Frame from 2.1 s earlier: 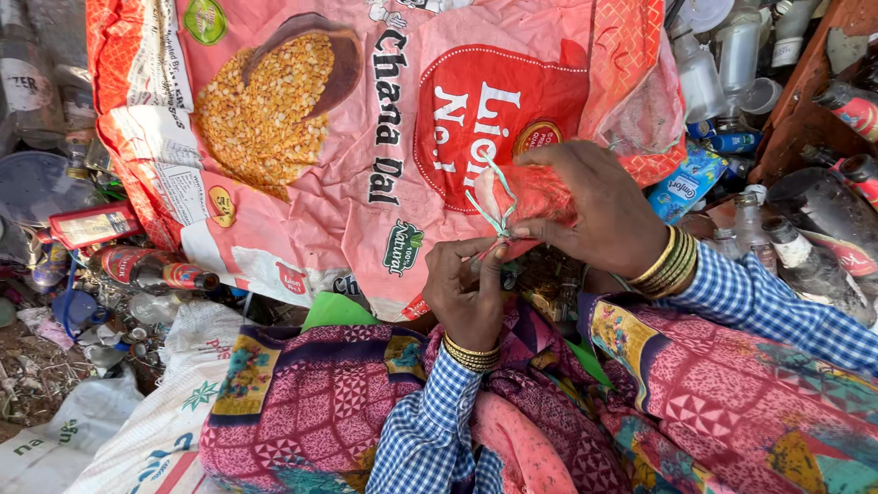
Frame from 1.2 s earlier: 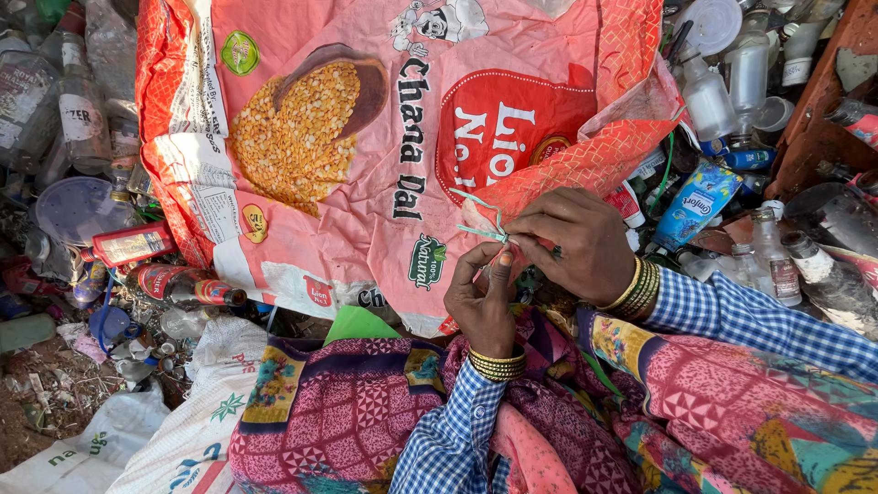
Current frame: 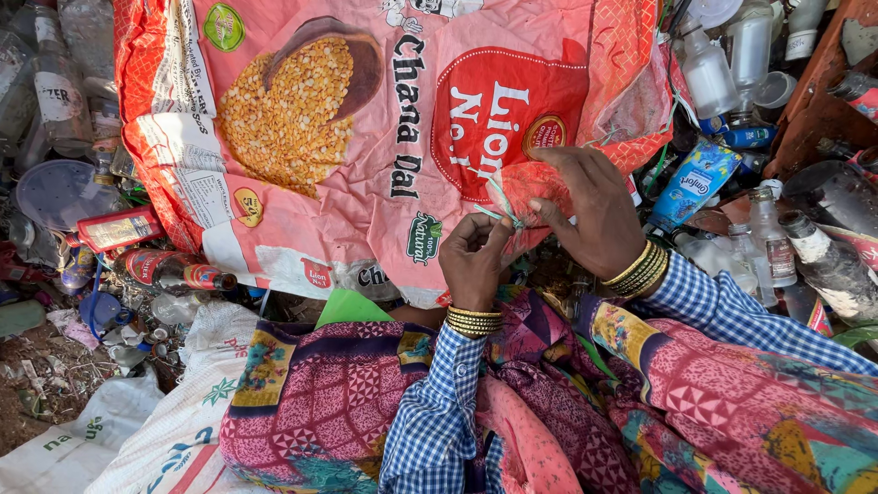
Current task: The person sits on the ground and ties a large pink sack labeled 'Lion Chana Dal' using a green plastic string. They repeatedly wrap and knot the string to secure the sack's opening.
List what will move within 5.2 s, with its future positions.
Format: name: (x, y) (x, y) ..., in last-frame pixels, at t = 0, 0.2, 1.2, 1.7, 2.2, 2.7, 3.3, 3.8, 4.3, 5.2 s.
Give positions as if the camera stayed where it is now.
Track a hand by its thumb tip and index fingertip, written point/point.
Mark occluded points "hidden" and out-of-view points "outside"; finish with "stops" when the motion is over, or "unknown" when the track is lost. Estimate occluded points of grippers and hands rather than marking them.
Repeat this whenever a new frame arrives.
green plastic string: (513, 217) (516, 219) (519, 215) (505, 199) (518, 220) (512, 204) (501, 216) (502, 209) (504, 199) (513, 204)
left hand: (507, 222)/(505, 226) (508, 224)/(506, 226) (512, 234)/(510, 222) (509, 227)/(499, 220) (497, 230)/(495, 229) (505, 225)/(498, 216) (498, 231)/(492, 228) (495, 226)/(490, 225) (502, 214)/(494, 207) (507, 217)/(503, 211)
right hand: (533, 205)/(535, 158) (533, 210)/(545, 169) (530, 207)/(557, 203) (520, 229)/(541, 222) (543, 206)/(563, 199) (526, 222)/(543, 215) (518, 233)/(517, 220) (524, 219)/(520, 206) (526, 223)/(525, 191) (549, 204)/(545, 185)

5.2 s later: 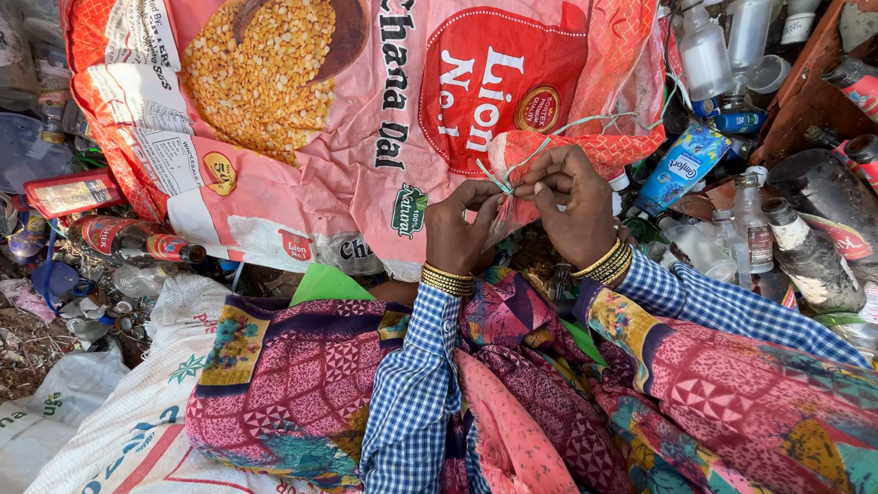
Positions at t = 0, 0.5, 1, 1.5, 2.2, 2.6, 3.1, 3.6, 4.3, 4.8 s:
pink Chana Dal sack: (392, 115) (395, 116) (391, 115) (373, 110) (361, 108) (364, 110) (361, 109) (376, 114) (370, 112) (364, 113)
green plastic string: (505, 184) (495, 178) (491, 184) (510, 187) (513, 202) (502, 194) (491, 168) (553, 129) (501, 201) (485, 207)
left hand: (498, 197)/(494, 191) (491, 188)/(484, 181) (501, 193)/(494, 200) (511, 207)/(498, 198) (516, 215)/(509, 211) (513, 209)/(498, 200) (508, 220)/(503, 195) (487, 223)/(500, 207) (496, 204)/(485, 194) (491, 208)/(466, 172)
right hand: (542, 185)/(539, 165) (531, 203)/(528, 170) (527, 197)/(525, 173) (512, 190)/(537, 145) (506, 166)/(498, 156) (526, 195)/(518, 179) (521, 200)/(521, 188) (518, 204)/(523, 195) (550, 171)/(549, 167) (506, 205)/(500, 192)

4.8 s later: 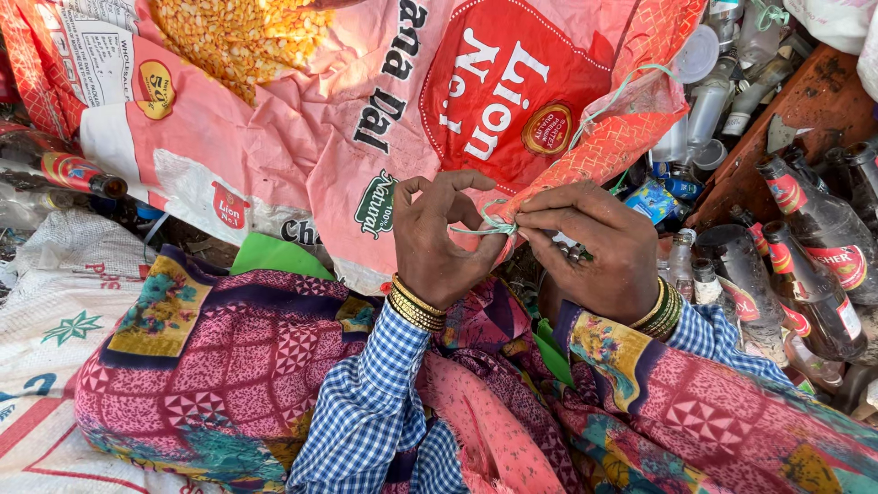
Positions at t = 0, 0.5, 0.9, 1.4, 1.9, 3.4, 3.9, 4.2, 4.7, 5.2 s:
pink Chana Dal sack: (387, 86) (390, 91) (389, 90) (386, 88) (386, 91) (358, 118) (357, 117) (364, 110) (355, 116) (365, 108)
green plastic string: (497, 226) (495, 224) (487, 216) (497, 216) (496, 218) (508, 226) (528, 241) (528, 246) (511, 200) (507, 190)
left hand: (497, 227)/(486, 183) (491, 229)/(497, 159) (485, 221)/(469, 144) (494, 214)/(473, 141) (500, 216)/(489, 196) (506, 220)/(498, 189) (492, 210)/(486, 203) (498, 217)/(493, 210) (508, 224)/(498, 203) (499, 212)/(500, 210)
right hand: (522, 230)/(522, 215) (513, 227)/(516, 212) (510, 218)/(513, 207) (512, 224)/(529, 215) (528, 216)/(515, 203) (510, 235)/(514, 227) (562, 250)/(570, 242) (565, 262)/(571, 256) (514, 180)/(514, 153) (509, 152)/(516, 116)

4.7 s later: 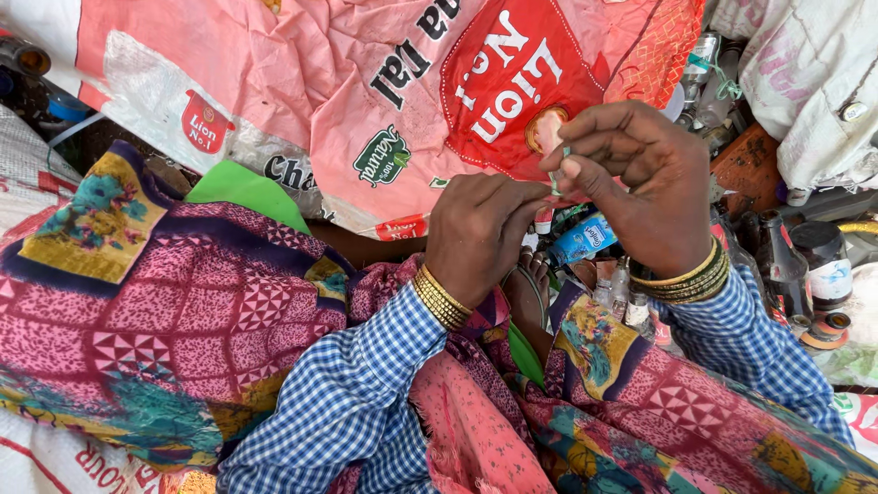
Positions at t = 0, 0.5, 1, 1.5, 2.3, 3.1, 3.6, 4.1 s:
pink Chana Dal sack: (420, 48) (430, 43) (417, 43) (415, 28) (465, 23) (477, 27) (470, 33) (454, 44)
green plastic string: (557, 181) (552, 171) (549, 159) (582, 194) (552, 192) (552, 201) (543, 207) (526, 193)
left hand: (545, 206)/(542, 181) (532, 193)/(530, 191) (536, 196)/(530, 189) (541, 232)/(542, 218) (552, 214)/(550, 195) (527, 222)/(534, 199) (517, 213)/(513, 206) (516, 209)/(507, 209)
right hand: (569, 161)/(574, 135) (575, 131)/(593, 96) (563, 193)/(558, 173) (612, 148)/(601, 133) (564, 215)/(578, 183) (551, 231)/(566, 217) (557, 219)/(565, 214) (537, 216)/(540, 200)

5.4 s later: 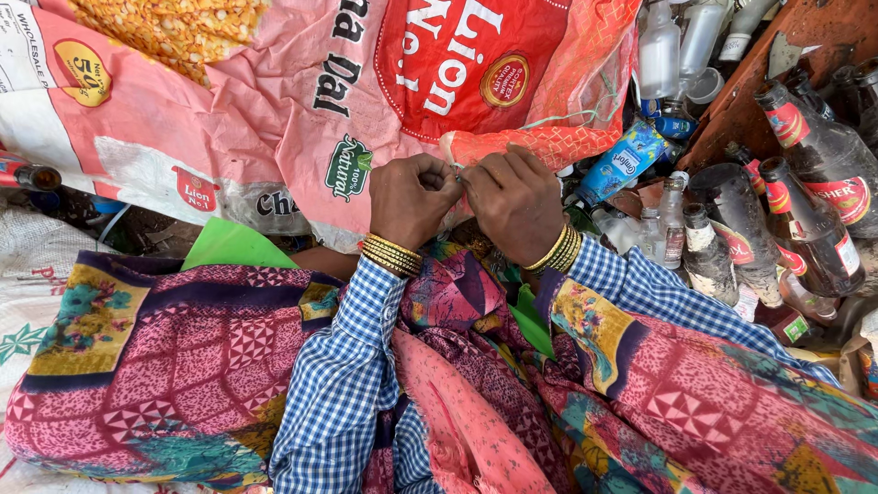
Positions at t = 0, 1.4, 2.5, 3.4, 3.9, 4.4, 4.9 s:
green plastic string: (458, 169) (467, 175) (464, 170) (461, 178) (473, 180) stops
right hand: (468, 186)/(470, 174) (476, 172)/(476, 157) (477, 194)/(473, 177) (482, 188)/(485, 174) (489, 183)/(491, 169) (487, 190)/(491, 178) (490, 169)/(496, 161)

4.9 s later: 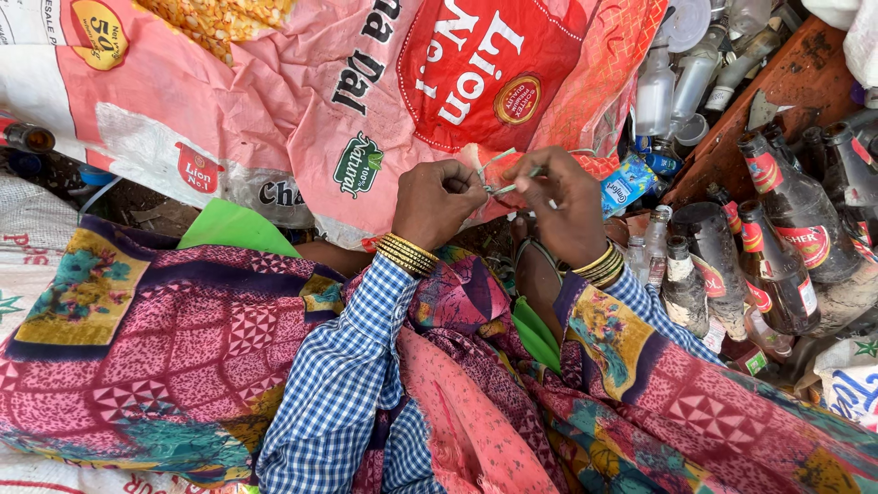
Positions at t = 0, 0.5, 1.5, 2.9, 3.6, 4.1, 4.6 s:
pink Chana Dal sack: (370, 49) (374, 43) (363, 47) (377, 39) (375, 32) (370, 41) (375, 45)
green plastic string: (494, 185) (515, 198) (512, 210) (530, 194) (518, 194) (520, 207) (517, 205)
left hand: (479, 191)/(472, 193) (492, 226)/(484, 208) (492, 200)/(492, 195) (506, 214)/(500, 198) (491, 199)/(485, 184) (502, 211)/(502, 196) (496, 228)/(502, 204)
right hand: (513, 181)/(519, 174) (540, 172)/(549, 161) (526, 217)/(525, 203) (522, 211)/(528, 182) (534, 197)/(531, 177) (526, 199)/(533, 182) (519, 185)/(522, 189)

